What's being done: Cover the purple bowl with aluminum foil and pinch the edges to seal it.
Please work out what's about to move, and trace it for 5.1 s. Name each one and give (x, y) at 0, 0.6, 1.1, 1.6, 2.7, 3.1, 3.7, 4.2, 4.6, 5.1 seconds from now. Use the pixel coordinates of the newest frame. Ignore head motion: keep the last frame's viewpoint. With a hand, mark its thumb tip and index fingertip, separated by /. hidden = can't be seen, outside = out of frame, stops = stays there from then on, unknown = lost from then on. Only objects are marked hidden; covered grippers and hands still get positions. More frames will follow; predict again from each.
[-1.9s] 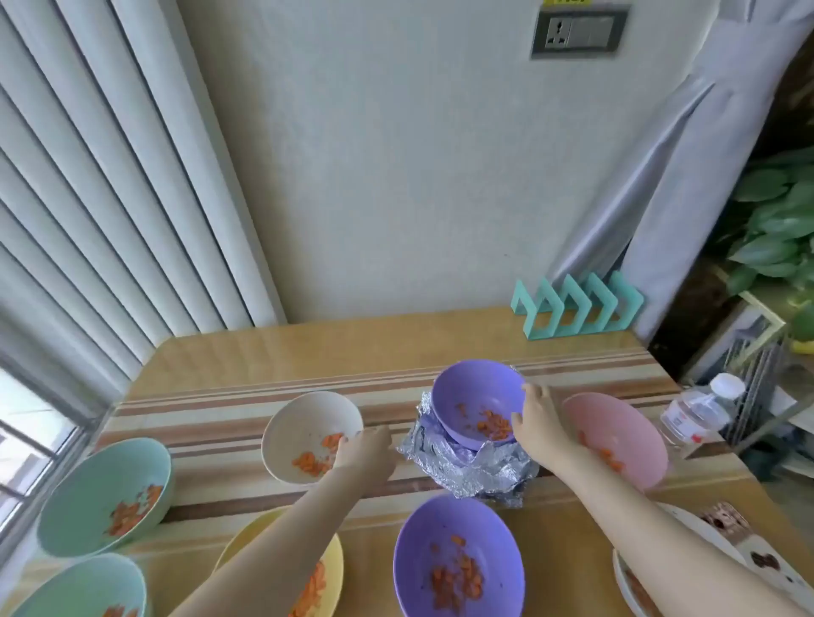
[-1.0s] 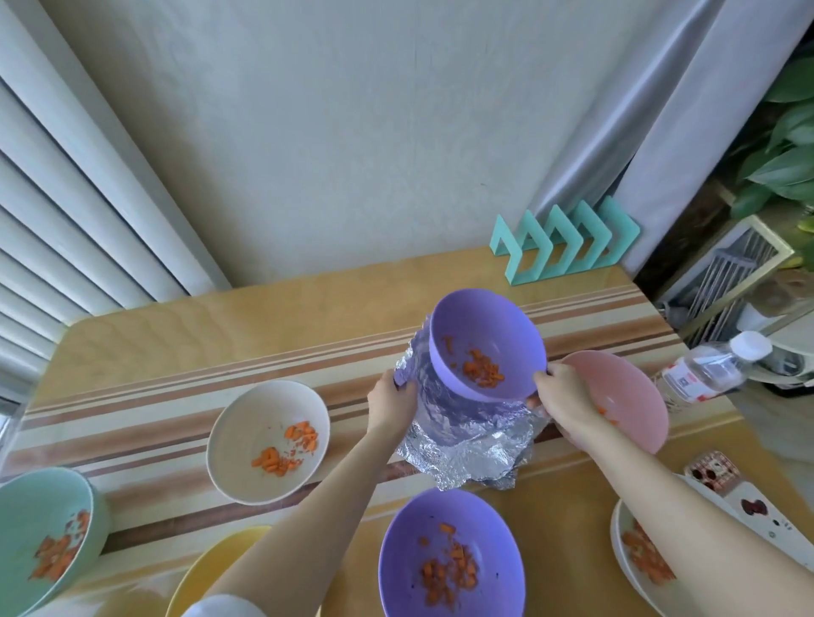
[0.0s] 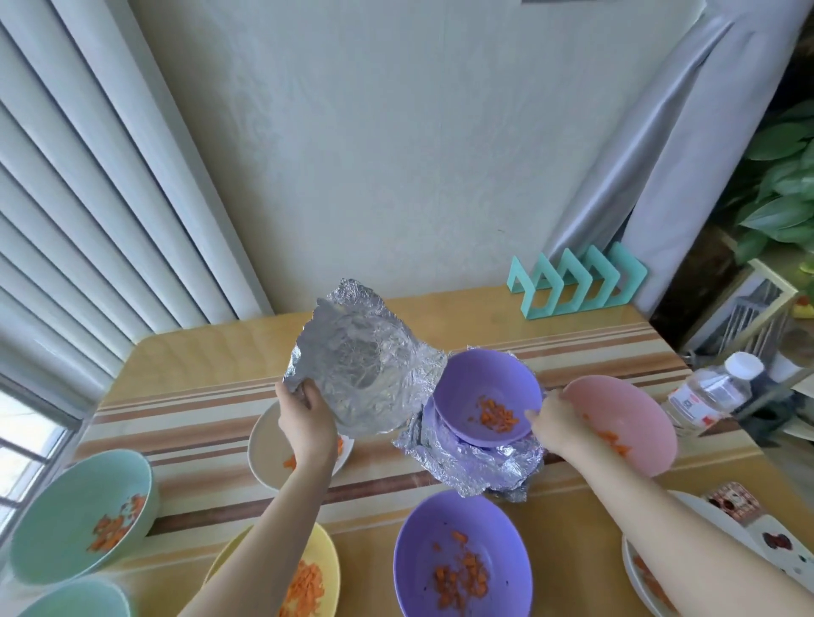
aluminum foil sheet: (362, 360) (395, 483) (456, 587) (476, 609) outside outside outside outside (474, 614) outside
left hand: (303, 381)/(306, 377) (341, 459)/(332, 489) (408, 569)/(392, 545) (414, 586)/(395, 567) (412, 595)/(405, 609) outside (392, 607)/outside (405, 558)/(397, 566) (398, 540)/(395, 571) (411, 563)/(420, 579)
right hand: (531, 408)/(545, 417) (438, 441)/(462, 415) (513, 526)/(518, 524) (533, 563)/(542, 591) (568, 590)/(570, 605) (561, 564)/(555, 567) (549, 556)/(542, 561) (540, 554)/(539, 570) (539, 555)/(536, 569) (541, 576)/(530, 587)

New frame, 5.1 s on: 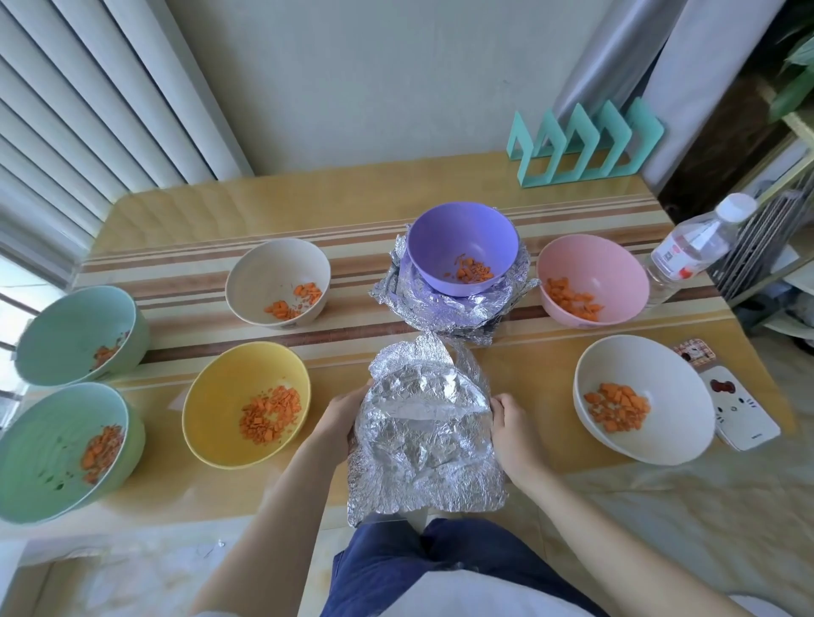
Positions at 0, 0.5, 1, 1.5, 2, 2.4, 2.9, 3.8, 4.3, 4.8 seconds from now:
aluminum foil sheet: (426, 426) (427, 426) (425, 425) (423, 422) (421, 410) (422, 410) (426, 419) (422, 414) (432, 417) (431, 416)
left hand: (377, 386)/(386, 401) (348, 383)/(378, 409) (345, 430)/(352, 460) (356, 429)/(366, 438) (377, 433)/(365, 409) (375, 417)/(362, 390) (360, 413)/(340, 448) (341, 399)/(343, 422) (344, 404)/(350, 429) (355, 410)/(367, 425)
right hand: (493, 397)/(483, 407) (498, 399)/(490, 412) (497, 398)/(490, 414) (498, 407)/(488, 425) (475, 350)/(489, 338) (472, 350)/(482, 368) (493, 386)/(507, 382) (495, 376)/(507, 406) (507, 390)/(515, 422) (495, 394)/(505, 425)

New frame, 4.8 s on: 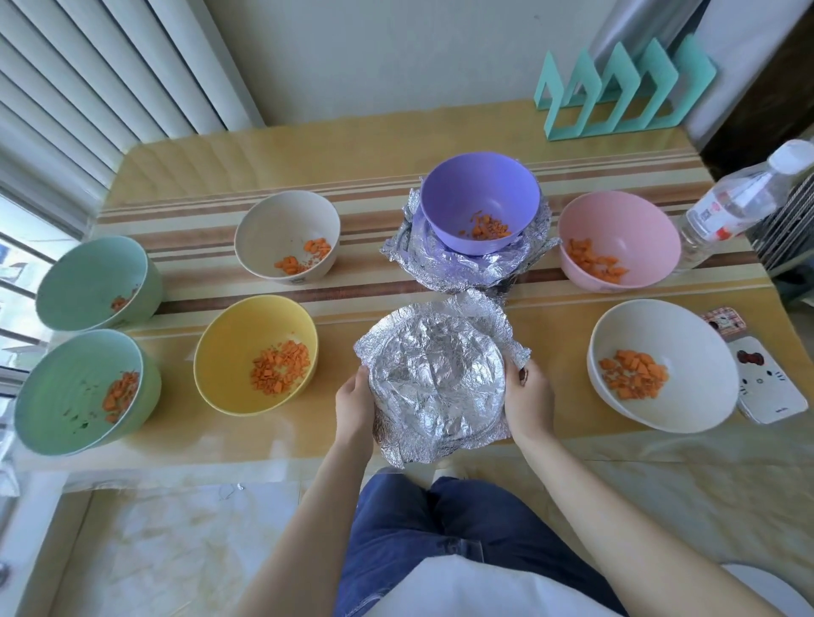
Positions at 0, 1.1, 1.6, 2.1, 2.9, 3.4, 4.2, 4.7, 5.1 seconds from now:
aluminum foil sheet: (439, 375) (445, 386) (438, 390) (441, 391) (445, 395) (452, 401) (450, 408) (428, 408) (435, 412)
left hand: (363, 366)/(375, 381) (435, 353)/(425, 317) (394, 334)/(406, 315) (388, 333)/(402, 334) (383, 339)/(395, 340) (404, 360)/(399, 317) (386, 359)/(402, 358) (386, 367)/(390, 342) (382, 357)/(397, 356)
right hand: (505, 356)/(513, 387) (478, 324)/(469, 296) (453, 319)/(438, 306) (455, 320)/(443, 308) (427, 322)/(406, 309) (471, 345)/(453, 307) (461, 331)/(448, 300) (449, 356)/(433, 327) (448, 345)/(436, 336)

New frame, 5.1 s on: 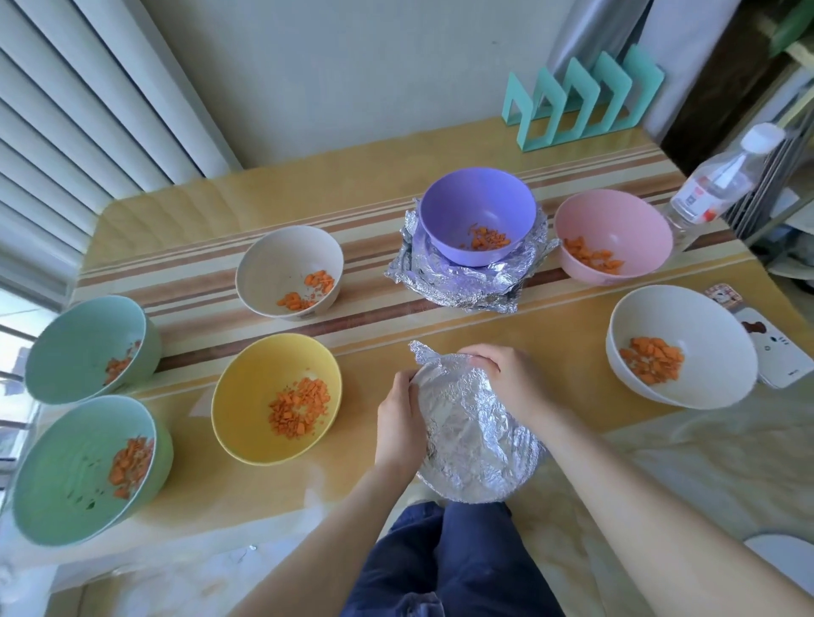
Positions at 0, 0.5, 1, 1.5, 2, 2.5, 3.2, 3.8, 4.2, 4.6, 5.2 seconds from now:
left hand: (410, 379)/(424, 376) (430, 361)/(432, 332) (436, 365)/(456, 353) (435, 361)/(451, 361) (425, 363)/(439, 357) (425, 361)/(432, 349) (426, 360)/(435, 347) (409, 373)/(417, 372) (415, 371)/(421, 367) (418, 372)/(424, 371) (426, 376)/(442, 372)
right hand: (472, 357)/(457, 350) (476, 353)/(465, 334) (507, 383)/(501, 356) (520, 389)/(509, 370) (536, 402)/(531, 380) (535, 395)/(536, 372) (514, 369)/(507, 345) (441, 356)/(429, 363) (454, 359)/(432, 361) (452, 360)/(438, 365) (495, 370)/(457, 358)

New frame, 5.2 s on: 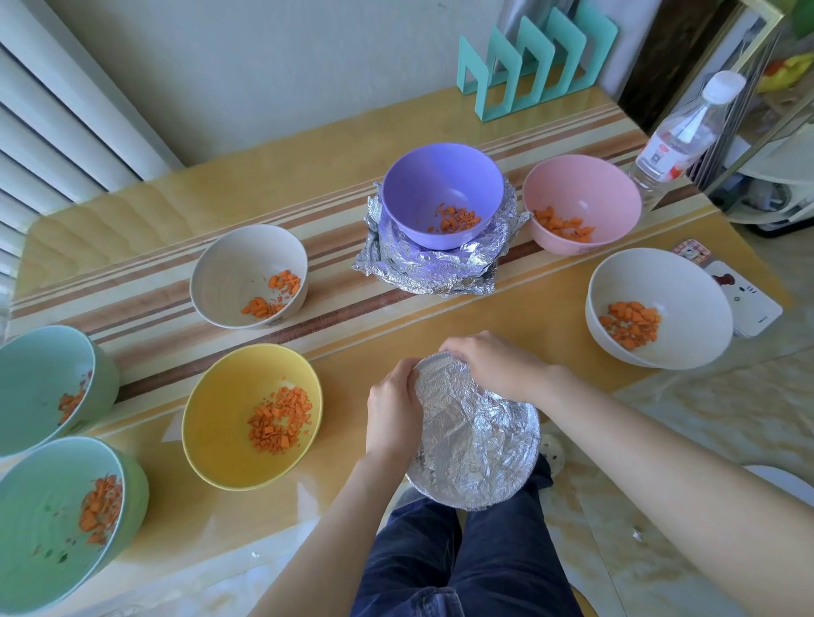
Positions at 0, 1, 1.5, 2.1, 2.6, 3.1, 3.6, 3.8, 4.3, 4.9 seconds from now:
aluminum foil sheet: (471, 431) (473, 430) (474, 432) (477, 430) (477, 430) (480, 429) (497, 421) (500, 418) (499, 405) (487, 403)
left hand: (410, 371)/(426, 364) (403, 381)/(422, 355) (406, 383)/(426, 361) (406, 386)/(423, 354) (408, 383)/(422, 352) (409, 390)/(412, 360) (444, 360)/(456, 369) (443, 356)/(458, 365) (441, 342)/(455, 345) (425, 345)/(438, 347)
right hand: (479, 356)/(439, 348) (473, 351)/(459, 350) (468, 355)/(441, 354) (464, 350)/(449, 349) (489, 354)/(471, 344) (508, 359)/(477, 344) (518, 353)/(478, 339) (499, 342)/(462, 330) (490, 331)/(462, 334) (493, 333)/(472, 323)

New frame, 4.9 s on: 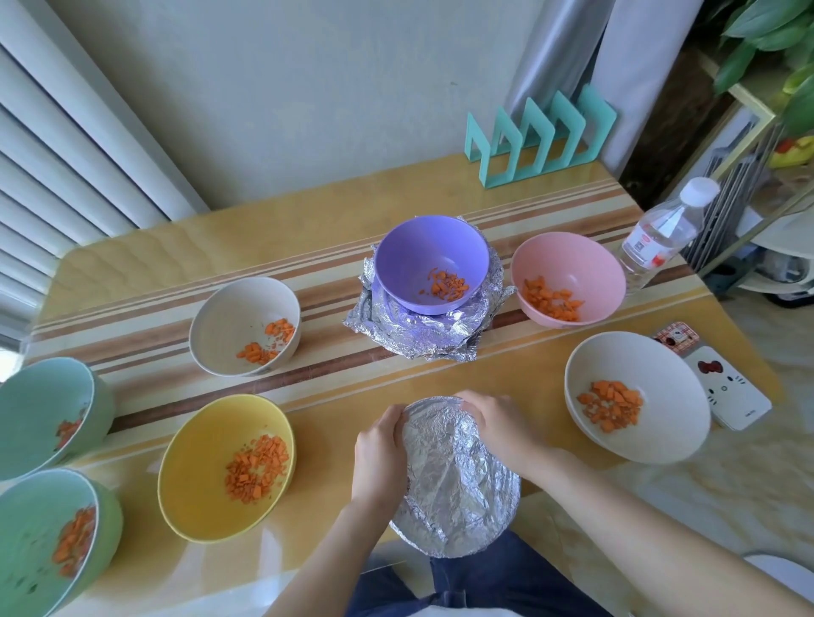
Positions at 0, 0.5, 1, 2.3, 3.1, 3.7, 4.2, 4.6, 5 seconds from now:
left hand: (399, 412)/(412, 414) (393, 399)/(403, 396) (413, 398)/(419, 405) (411, 398)/(430, 407) (407, 407)/(409, 395) (397, 413)/(403, 406) (404, 409)/(409, 409) (405, 417)/(422, 410) (401, 423)/(423, 407)
right hand: (468, 404)/(450, 391) (475, 410)/(444, 395) (470, 407)/(440, 396) (453, 410)/(428, 407) (426, 398)/(416, 397) (436, 401)/(414, 403) (440, 400)/(426, 392) (459, 403)/(434, 397) (452, 405)/(426, 407)

